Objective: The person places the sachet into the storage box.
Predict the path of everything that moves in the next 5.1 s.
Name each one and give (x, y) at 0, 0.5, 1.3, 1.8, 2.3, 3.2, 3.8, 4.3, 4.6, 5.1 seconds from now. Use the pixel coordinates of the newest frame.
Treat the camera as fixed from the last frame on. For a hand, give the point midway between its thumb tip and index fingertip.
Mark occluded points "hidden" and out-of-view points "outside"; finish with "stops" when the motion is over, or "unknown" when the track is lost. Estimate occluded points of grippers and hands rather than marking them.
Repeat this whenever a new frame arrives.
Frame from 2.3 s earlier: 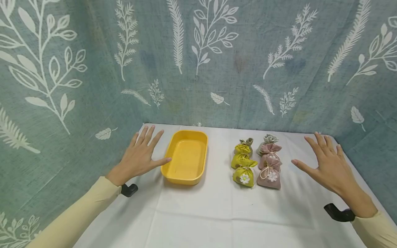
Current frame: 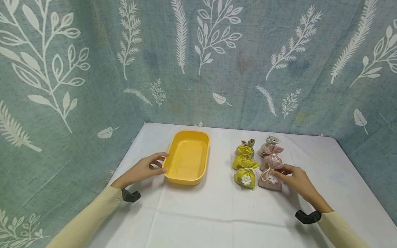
pink sachet with white flower: (270, 178) (271, 179) (274, 170) (271, 161) (257, 150) (224, 143) (208, 141) (200, 138) stops
right hand: (265, 169) (264, 171) (270, 166) (267, 156) (254, 147) (219, 139) (203, 137) (194, 134) (190, 132) (190, 133)

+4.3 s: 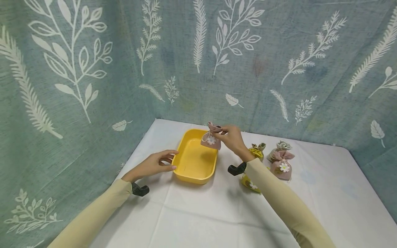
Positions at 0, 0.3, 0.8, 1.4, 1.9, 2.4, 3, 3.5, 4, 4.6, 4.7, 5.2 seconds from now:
yellow-green sachet with white flower: (250, 184) (250, 184) (250, 184) (250, 184) (250, 184) (250, 184) (250, 184) (250, 184) (250, 184) (257, 182) stops
right hand: (206, 134) (202, 131) (201, 132) (204, 133) (219, 137) (242, 146) (256, 160) (257, 168) (254, 172) (254, 180) stops

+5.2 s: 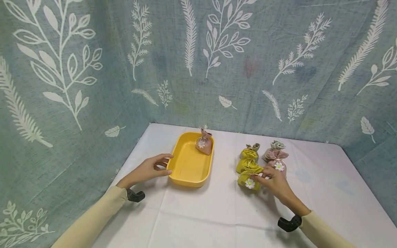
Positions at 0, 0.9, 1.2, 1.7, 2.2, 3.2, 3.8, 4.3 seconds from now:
yellow-green sachet with white flower: (249, 180) (245, 167) (241, 163) (228, 157) (214, 152) (202, 149) (202, 153) (202, 154)
right hand: (250, 180) (246, 168) (241, 163) (228, 157) (210, 151) (195, 148) (199, 147) (216, 143)

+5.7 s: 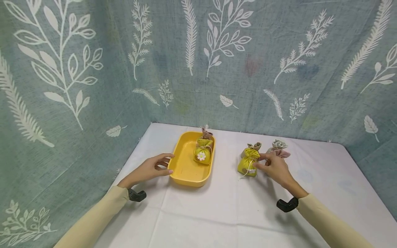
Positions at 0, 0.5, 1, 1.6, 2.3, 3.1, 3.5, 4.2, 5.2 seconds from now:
yellow-green sachet with white flower: (248, 164) (249, 164) (248, 165) (245, 162) (235, 156) (205, 153) (195, 158) (198, 161) (200, 163)
right hand: (247, 160) (245, 161) (244, 165) (242, 164) (233, 157) (202, 152) (193, 158) (194, 162) (232, 151)

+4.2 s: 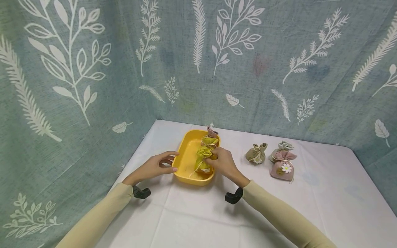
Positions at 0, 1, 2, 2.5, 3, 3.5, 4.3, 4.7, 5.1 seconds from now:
pink sachet with white flower: (283, 167) (283, 167) (283, 167) (286, 167) (286, 169) (286, 170) (277, 164) (268, 159) (260, 154)
right hand: (199, 160) (237, 151) (284, 160) (281, 162) (279, 162) (279, 167) (272, 162) (264, 156) (257, 153)

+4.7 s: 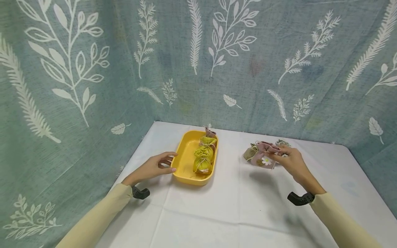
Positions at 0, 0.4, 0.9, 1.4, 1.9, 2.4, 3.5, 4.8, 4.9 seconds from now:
pink sachet with white flower: (263, 156) (255, 152) (242, 144) (228, 137) (209, 131) (194, 131) (193, 137) (193, 140) (193, 140)
right hand: (261, 155) (254, 152) (241, 144) (225, 136) (203, 126) (188, 127) (190, 134) (234, 137) (238, 138)

